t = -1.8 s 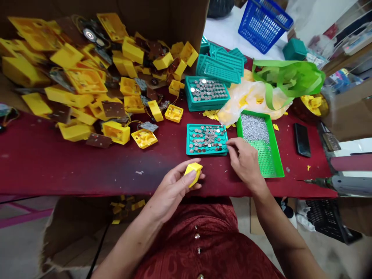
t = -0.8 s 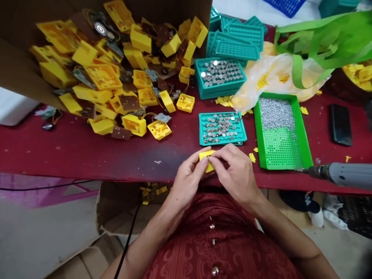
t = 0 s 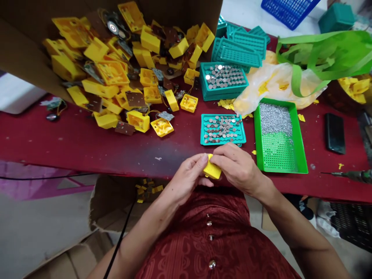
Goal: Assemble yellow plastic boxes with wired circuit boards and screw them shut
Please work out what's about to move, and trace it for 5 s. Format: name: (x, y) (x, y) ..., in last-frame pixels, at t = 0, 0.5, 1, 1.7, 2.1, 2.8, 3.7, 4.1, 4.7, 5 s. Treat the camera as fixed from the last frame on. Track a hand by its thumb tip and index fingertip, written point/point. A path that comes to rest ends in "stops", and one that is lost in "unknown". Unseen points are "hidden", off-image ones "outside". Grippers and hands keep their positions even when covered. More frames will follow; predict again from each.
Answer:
yellow plastic box: (212, 168) (213, 166) (208, 160) (212, 155) (215, 162) (217, 165) (218, 152) (223, 152) (215, 151) (211, 153)
handful of yellow battery covers: hidden hidden hidden hidden hidden hidden hidden hidden (284, 74) (240, 138)
silver button battery: (212, 159) (212, 160) (206, 155) (210, 158) (213, 160) (214, 160) (215, 149) (220, 148) (212, 147) (209, 149)
silver button battery: hidden hidden (231, 137) (213, 154) (216, 160) (218, 161) (219, 149) (225, 150) (216, 148) (212, 150)
left hand: (214, 156)/(220, 162) (211, 156)/(217, 157) (208, 153)/(213, 150) (215, 153)/(218, 145) (220, 163)/(220, 153) (225, 163)/(222, 151) (226, 152)/(220, 144) (229, 151)/(227, 144) (224, 150)/(220, 142) (220, 153)/(216, 143)
right hand: (216, 164)/(208, 164) (244, 138)/(239, 136) (234, 139)/(231, 140) (216, 154)/(217, 159) (217, 157)/(229, 157) (228, 161)/(228, 163) (270, 79)/(265, 82) unknown

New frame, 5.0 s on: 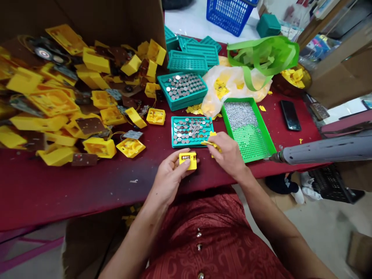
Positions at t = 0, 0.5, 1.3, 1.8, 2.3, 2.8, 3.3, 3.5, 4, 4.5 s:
yellow plastic box: (188, 160) (202, 161) (194, 161) (194, 159) (196, 160) (199, 160) (200, 164) (201, 166) (206, 171) (210, 166)
handful of yellow battery covers: (213, 139) (217, 155) (221, 143) stops
yellow battery cover: hidden hidden (214, 144) (210, 146) (200, 156) (201, 157) (201, 162) (202, 164) (206, 169) (210, 164)
silver button battery: (184, 158) (198, 158) (191, 157) (191, 156) hidden hidden hidden hidden hidden hidden
silver button battery: (188, 157) (202, 157) (194, 157) (195, 156) hidden hidden hidden hidden hidden hidden
left hand: (195, 158)/(191, 150) (210, 159)/(205, 151) (201, 158)/(196, 151) (200, 157)/(196, 149) (199, 161)/(193, 145) (202, 165)/(201, 148) (200, 157)/(201, 153) (203, 163)/(202, 154) (212, 174)/(207, 160) (219, 169)/(207, 155)
right hand: (208, 144)/(205, 144) (215, 148)/(209, 146) (212, 146)/(208, 142) (207, 150)/(208, 150) (202, 157)/(205, 157) (199, 158)/(207, 159) (203, 157)/(210, 155) (202, 163)/(201, 160) (205, 169)/(207, 165) unknown

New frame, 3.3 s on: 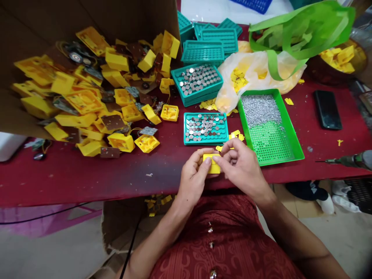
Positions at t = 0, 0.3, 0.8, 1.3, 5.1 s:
yellow plastic box: (212, 164) (213, 166) (217, 171) (222, 166) hidden
yellow battery cover: (213, 162) (213, 164) (217, 170) (223, 164) hidden
left hand: (212, 156)/(213, 151) (215, 164)/(214, 153) (224, 176)/(220, 159) (231, 171)/(219, 153) (135, 162)/(139, 157)
right hand: (215, 157)/(223, 155) (214, 163)/(212, 159) (217, 169)/(219, 165) unknown

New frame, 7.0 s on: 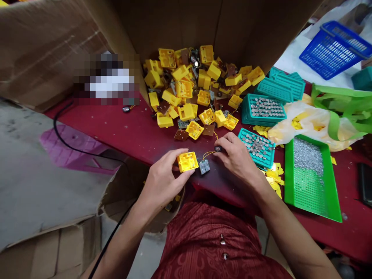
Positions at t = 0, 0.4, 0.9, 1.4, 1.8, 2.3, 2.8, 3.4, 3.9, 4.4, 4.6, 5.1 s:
yellow plastic box: (188, 162) (195, 167) (213, 172) (216, 173) (237, 175) (239, 173) (237, 174) (237, 176) (241, 184) (229, 184) (225, 179) (224, 184)
circuit board with wired buzzer: (204, 166) (209, 164) (219, 165) (220, 163) (240, 159) (240, 153) (240, 158) (244, 158) (250, 167) (241, 162) (231, 176) (226, 198)
left hand: (191, 167)/(188, 152) (202, 174)/(197, 158) (213, 166)/(212, 164) (212, 167)/(215, 164) (231, 174)/(240, 170) (242, 178)/(240, 161) (247, 179)/(238, 166) (248, 181)/(237, 168) (246, 194)/(246, 176) (241, 187)/(236, 176) (235, 178)/(228, 171) (227, 186)/(228, 175)
right hand: (216, 151)/(214, 147) (227, 161)/(224, 158) (241, 166)/(236, 162) (239, 165)/(234, 166) (255, 160)/(250, 160) (243, 177)/(240, 176) (244, 177)/(241, 179) (254, 175)/(251, 171) (250, 166)/(248, 164) (242, 165)/(242, 165) (237, 180)/(232, 179) (238, 198)/(228, 198)

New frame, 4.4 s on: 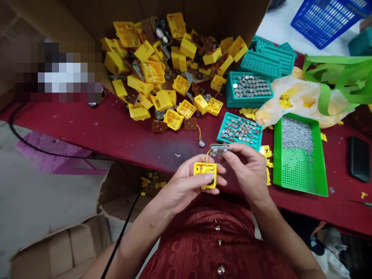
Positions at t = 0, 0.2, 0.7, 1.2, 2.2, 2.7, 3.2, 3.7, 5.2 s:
yellow plastic box: (205, 175) (203, 170) (201, 175) (210, 178) (215, 176) (219, 173) (221, 175) (217, 172) (250, 175)
circuit board with wired buzzer: (219, 150) (206, 166) (204, 189) (212, 180) (216, 179) (219, 176) (222, 177) (217, 172) (250, 175)
gray electric screwdriver: (364, 198) (364, 198) (364, 198) (364, 198) (364, 198) (364, 198) (364, 198) (364, 198) outside
left hand: (219, 177)/(216, 165) (214, 168)/(208, 161) (204, 177)/(208, 165) (210, 180)/(218, 164) (223, 187)/(221, 162) (226, 185)/(224, 161) (228, 187)/(225, 162) (224, 173)/(221, 157) (257, 174)/(250, 161)
right hand: (223, 153)/(223, 153) (216, 170)/(208, 170) (217, 188)/(207, 190) (224, 180)/(218, 186) (229, 178)/(220, 184) (228, 171)/(224, 180) (227, 173)/(223, 176) (229, 170)/(223, 170) outside

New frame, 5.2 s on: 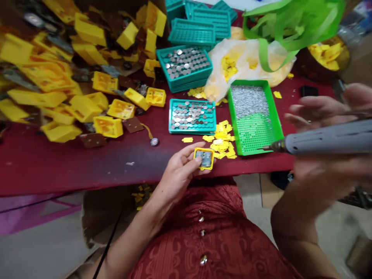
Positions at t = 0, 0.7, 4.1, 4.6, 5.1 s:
yellow plastic box: (203, 159) (220, 157) (184, 160) (174, 150) (171, 149)
circuit board with wired buzzer: (203, 159) (220, 157) (180, 159) hidden hidden
gray electric screwdriver: (331, 140) (351, 119) (342, 110) (342, 110) hidden
silver button battery: hidden hidden hidden (201, 118) (180, 139)
left hand: (206, 156)/(204, 144) (226, 154)/(220, 146) (195, 156)/(194, 142) (171, 144)/(177, 141) (169, 144)/(176, 137)
right hand: (366, 133)/(330, 95) (282, 130)/(278, 117) (217, 132)/(210, 130) (203, 121)/(199, 124) (184, 135)/(183, 140)

